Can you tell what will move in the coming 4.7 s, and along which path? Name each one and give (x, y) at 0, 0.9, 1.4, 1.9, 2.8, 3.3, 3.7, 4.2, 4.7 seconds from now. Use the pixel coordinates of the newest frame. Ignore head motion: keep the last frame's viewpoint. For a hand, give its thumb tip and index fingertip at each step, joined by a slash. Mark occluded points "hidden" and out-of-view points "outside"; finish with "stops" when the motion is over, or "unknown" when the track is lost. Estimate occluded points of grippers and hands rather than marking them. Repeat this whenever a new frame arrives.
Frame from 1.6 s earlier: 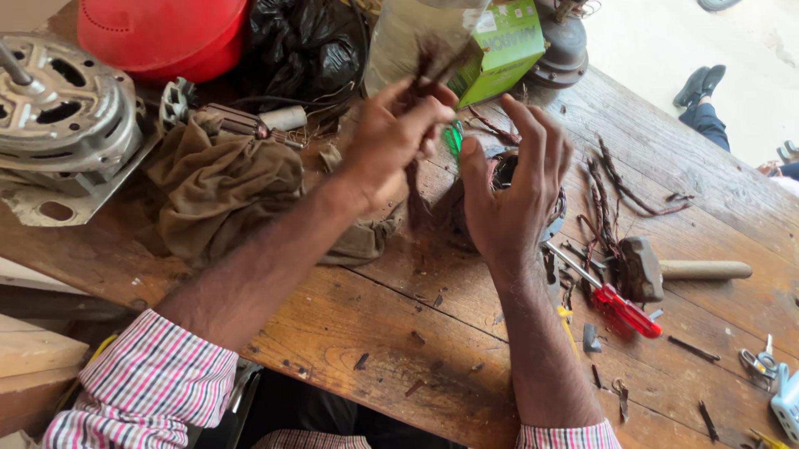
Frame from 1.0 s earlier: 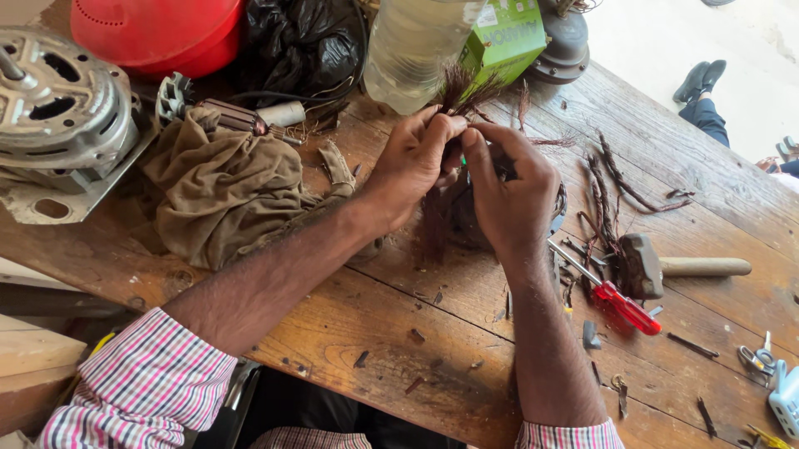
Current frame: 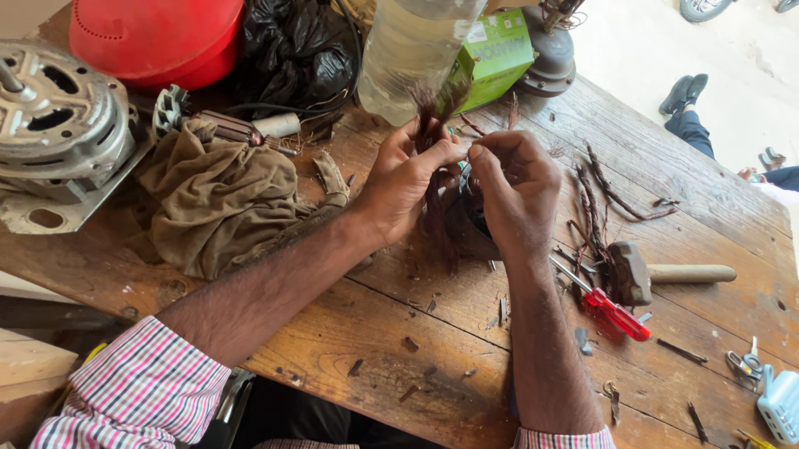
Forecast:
left hand: (459, 146)/(451, 138) (467, 149)/(470, 135) (465, 148)/(462, 134) (464, 144)/(459, 137) (430, 113)/(435, 126) (457, 136)/(454, 141) (456, 135)/(464, 145) (462, 133)/(473, 143) (452, 120)/(458, 139)
right hand: (476, 149)/(479, 145) (484, 153)/(490, 122) (484, 146)/(481, 147) (494, 144)/(489, 144) (463, 157)/(484, 156) (471, 148)/(473, 133) (478, 146)/(494, 127) (487, 143)/(513, 134) (481, 151)/(489, 148)

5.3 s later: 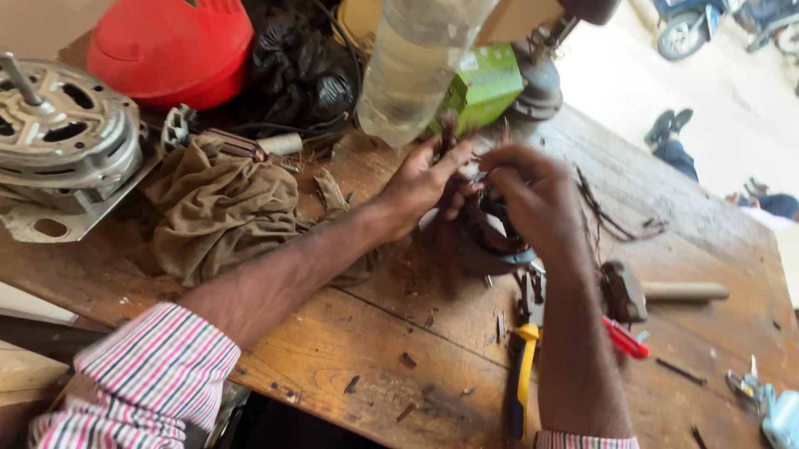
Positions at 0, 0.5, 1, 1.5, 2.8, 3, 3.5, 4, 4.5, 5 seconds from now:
bundle of copper wire strands: (447, 187) (434, 196) (457, 197) (465, 237) (455, 244) stops
left hand: (464, 146)/(466, 158) (456, 157)/(447, 162) (491, 158)/(490, 159) (487, 190)/(508, 192) (490, 208)/(507, 198) (491, 203)/(498, 200) (497, 204)/(491, 201) (495, 208)/(497, 194) (499, 205)/(505, 205) (496, 202)/(503, 203)
right hand: (489, 173)/(480, 158) (455, 181)/(463, 167) (509, 159)/(509, 161) (511, 203)/(551, 197) (514, 218)/(543, 218) (508, 220)/(545, 209) (515, 221)/(546, 189) (510, 222)/(539, 199) (508, 223)/(533, 197) (507, 224)/(531, 198)

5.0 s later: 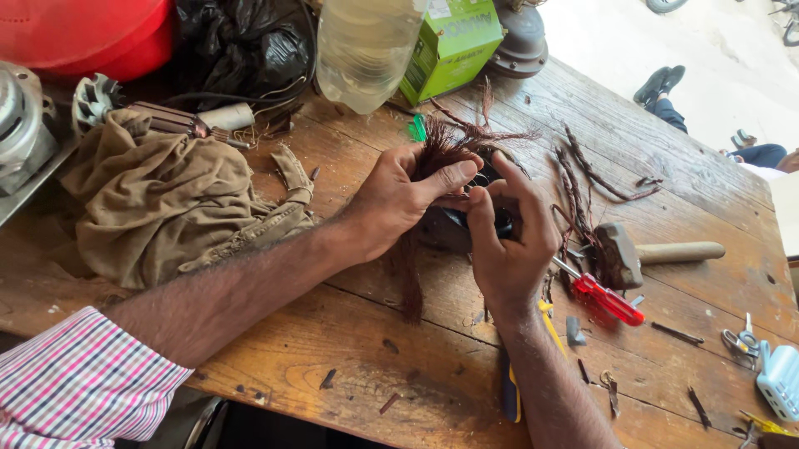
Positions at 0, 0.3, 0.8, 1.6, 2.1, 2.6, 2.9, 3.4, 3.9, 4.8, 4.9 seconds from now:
left hand: (464, 166)/(474, 168) (463, 161)/(473, 171) (468, 176)/(477, 177) (466, 169)/(469, 152) (456, 160)/(458, 151) (453, 156)/(462, 168) (459, 156)/(464, 175) stops
right hand: (479, 192)/(504, 159) (478, 190)/(498, 178) (490, 186)/(497, 176) (468, 186)/(484, 187) (472, 189)/(483, 188) (476, 193)/(487, 174) (469, 189)/(491, 189) (466, 191)/(488, 186) (471, 192)/(506, 168) (467, 193)/(494, 177) (466, 192)/(490, 184)

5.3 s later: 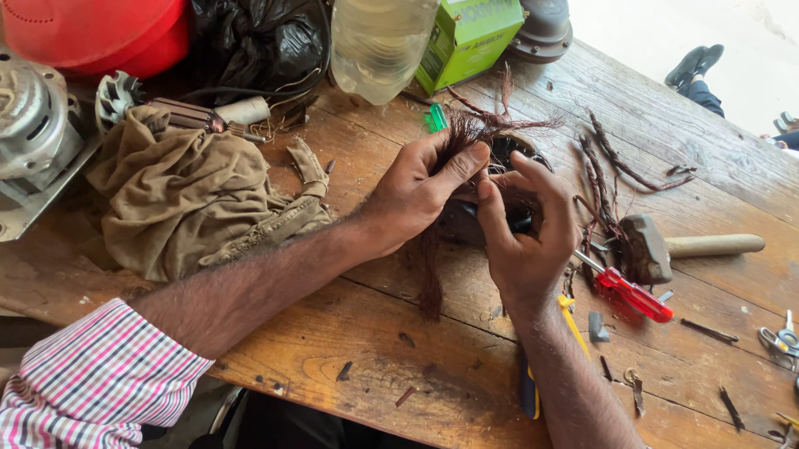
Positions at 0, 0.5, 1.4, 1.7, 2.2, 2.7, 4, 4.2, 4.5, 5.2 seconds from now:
left hand: (477, 150)/(485, 168) (479, 153)/(483, 173) (480, 152)/(486, 170) (481, 153)/(489, 167) (474, 153)/(485, 170) (483, 167)/(488, 168) (483, 163)/(489, 168) (483, 160)/(489, 166) (483, 163)/(489, 166) (479, 154)/(484, 167)
right hand: (485, 188)/(517, 159) (486, 187)/(511, 168) (486, 187)/(507, 184) (488, 182)/(508, 183) (492, 181)/(502, 172) (499, 182)/(517, 161) (491, 182)/(522, 174) (489, 185)/(517, 178) (491, 183)/(521, 170) (489, 183)/(505, 184)

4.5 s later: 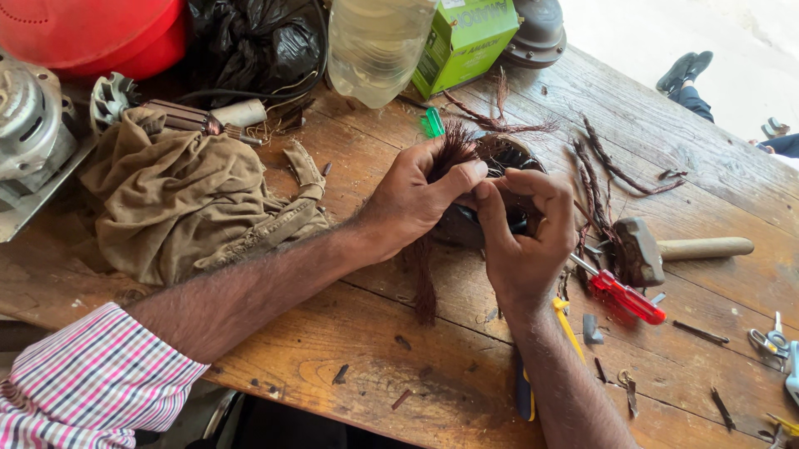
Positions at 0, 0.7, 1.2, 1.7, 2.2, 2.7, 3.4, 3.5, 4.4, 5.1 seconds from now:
bundle of copper wire strands: (431, 218) (430, 217) (428, 218) (428, 219) (430, 217) (430, 216) (430, 216) (430, 215) (431, 217) (421, 165)
left hand: (478, 167)/(484, 169) (474, 158)/(479, 171) (477, 163)/(479, 182) (480, 166)/(486, 178) (469, 152)/(472, 167) (472, 157)/(476, 177) (471, 153)/(475, 176) (472, 151)/(476, 174) (479, 159)/(485, 167) (475, 140)/(472, 128)
right hand: (486, 186)/(515, 174) (484, 186)/(500, 188) (483, 187)/(503, 189) (486, 187)/(503, 184) (488, 195)/(500, 198) (489, 193)/(511, 149) (486, 192)/(511, 167) (485, 191)/(510, 171) (468, 188)/(485, 174) (489, 184)/(490, 161)

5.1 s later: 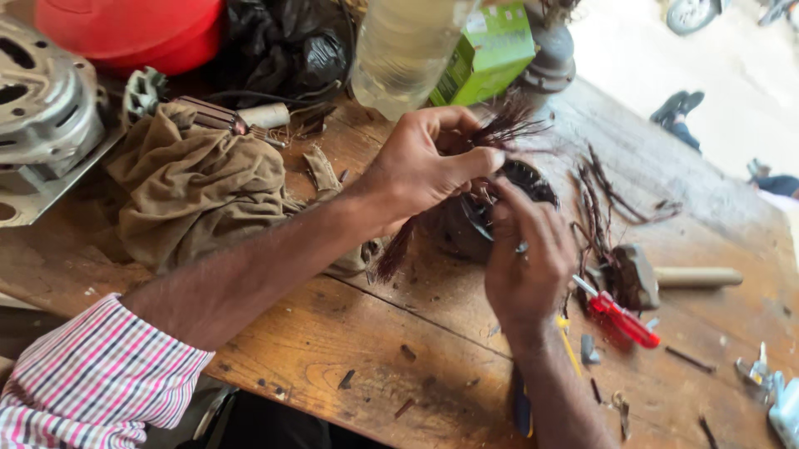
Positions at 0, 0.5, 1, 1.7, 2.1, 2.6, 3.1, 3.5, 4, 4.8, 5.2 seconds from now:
bundle of copper wire strands: (439, 181) (446, 198) (426, 191) (435, 202) (435, 203) stops
left hand: (493, 161)/(490, 149) (498, 184)/(499, 173) (495, 183)/(496, 162) (493, 170)/(496, 166) (482, 156)/(487, 165) (480, 169)/(493, 165) (493, 166)/(493, 169) (491, 168)/(493, 169) (489, 166)/(489, 172) stops
right hand: (503, 204)/(505, 182) (467, 212)/(511, 179) (481, 217)/(478, 218) (493, 194)/(514, 162) (487, 196)/(498, 180) (492, 203)/(530, 179) (495, 207)/(543, 184) (495, 202)/(524, 191) (496, 206)/(543, 181) (496, 206)/(522, 185) (496, 207)/(524, 185)

